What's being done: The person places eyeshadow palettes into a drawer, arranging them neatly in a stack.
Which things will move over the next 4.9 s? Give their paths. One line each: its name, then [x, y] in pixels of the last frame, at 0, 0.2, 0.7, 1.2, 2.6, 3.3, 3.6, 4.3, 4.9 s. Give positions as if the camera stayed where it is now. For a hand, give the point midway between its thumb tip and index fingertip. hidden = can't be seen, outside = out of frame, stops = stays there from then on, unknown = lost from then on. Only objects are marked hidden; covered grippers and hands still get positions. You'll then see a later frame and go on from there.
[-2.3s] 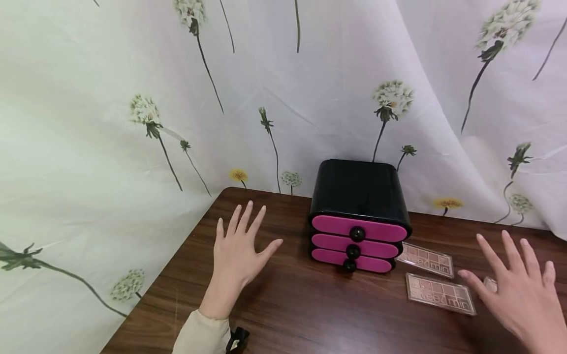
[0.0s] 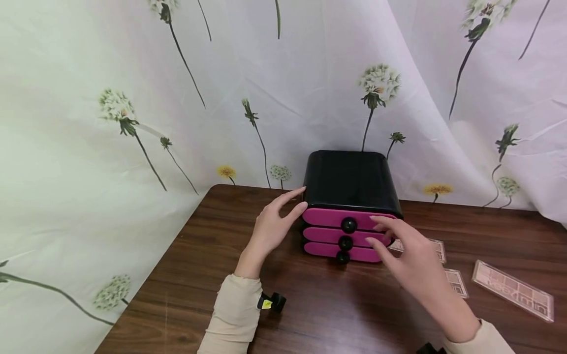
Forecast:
pink drawer with black knob: [350, 218] [350, 218] [350, 218] [350, 221] [350, 234] [351, 244] [350, 248] stops
right hand: [358, 230] [345, 230] [336, 227] [337, 232] [338, 255] [339, 265] [338, 269] [340, 272] [365, 283]

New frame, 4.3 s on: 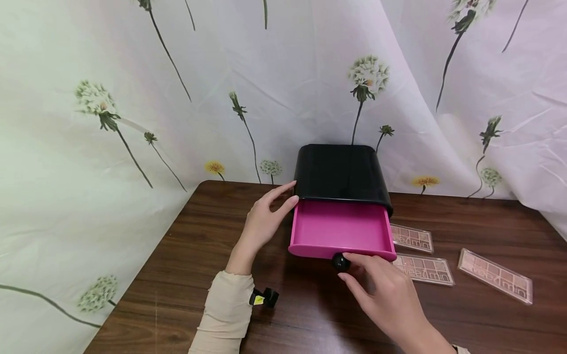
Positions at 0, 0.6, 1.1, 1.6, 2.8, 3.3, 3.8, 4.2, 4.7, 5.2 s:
clear-cased eyeshadow palette: [423, 269] [423, 269] [423, 269] [423, 269] [422, 269] [424, 269] [433, 261] [440, 252] [437, 242] [412, 234]
right hand: [331, 266] [357, 276] [387, 278] [410, 269] [410, 270] [413, 270] [421, 264] [430, 255] [432, 248] [406, 239]

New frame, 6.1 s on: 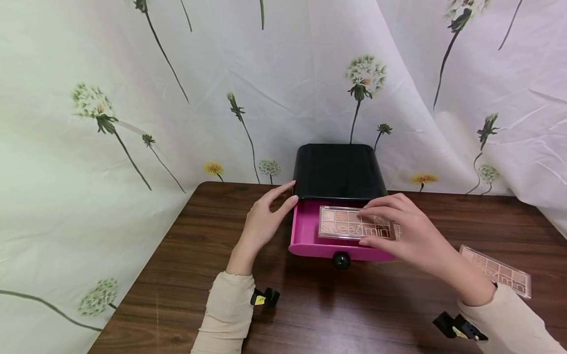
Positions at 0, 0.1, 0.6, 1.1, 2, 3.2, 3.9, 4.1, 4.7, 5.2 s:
clear-cased eyeshadow palette: [356, 224] [353, 225] [346, 227] [343, 230] [341, 235] stops
right hand: [350, 229] [347, 230] [338, 233] [336, 233] [351, 224] [442, 247] [481, 264] [485, 266] [497, 275] [490, 279]

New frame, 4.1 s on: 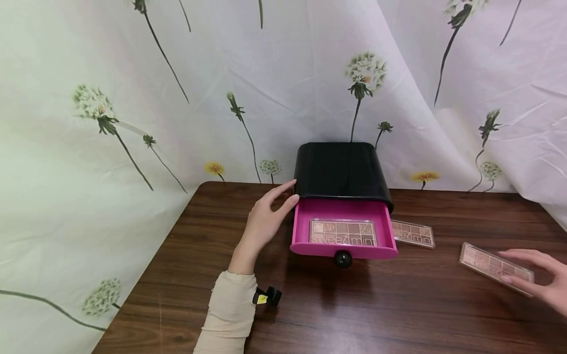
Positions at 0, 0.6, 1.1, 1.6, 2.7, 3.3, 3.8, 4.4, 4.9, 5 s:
clear-cased eyeshadow palette: [497, 268] [497, 268] [497, 268] [497, 268] [485, 254] [463, 243] [444, 235] [404, 228] [373, 224] [367, 223]
right hand: [488, 264] [500, 273] [493, 276] [493, 276] [479, 263] [465, 253] [444, 244] [408, 234] [375, 230] [370, 229]

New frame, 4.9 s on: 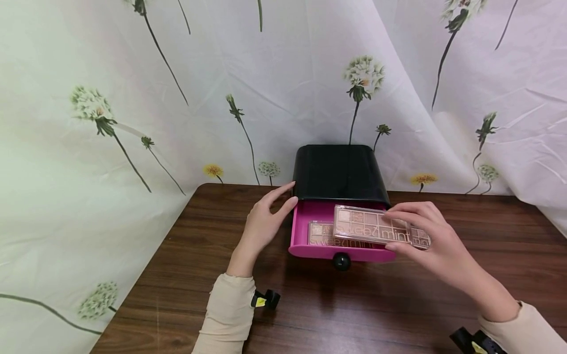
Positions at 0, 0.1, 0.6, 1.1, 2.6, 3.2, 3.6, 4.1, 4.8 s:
clear-cased eyeshadow palette: [372, 226] [366, 225] [352, 229] [348, 228] [347, 234] stops
right hand: [373, 232] [369, 231] [353, 233] [349, 232] [387, 228] [406, 229] [409, 232] [409, 235] [401, 238]

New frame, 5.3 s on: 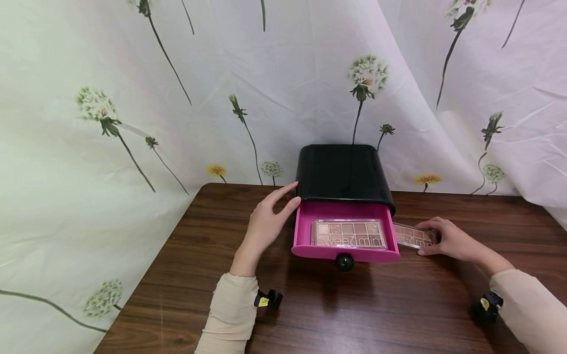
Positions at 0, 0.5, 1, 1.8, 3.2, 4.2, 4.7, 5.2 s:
clear-cased eyeshadow palette: [413, 236] [416, 237] [429, 232] [439, 231] [378, 225] [352, 227] stops
right hand: [404, 239] [410, 239] [427, 237] [443, 237] [382, 230] [354, 233] [353, 233] [356, 229]

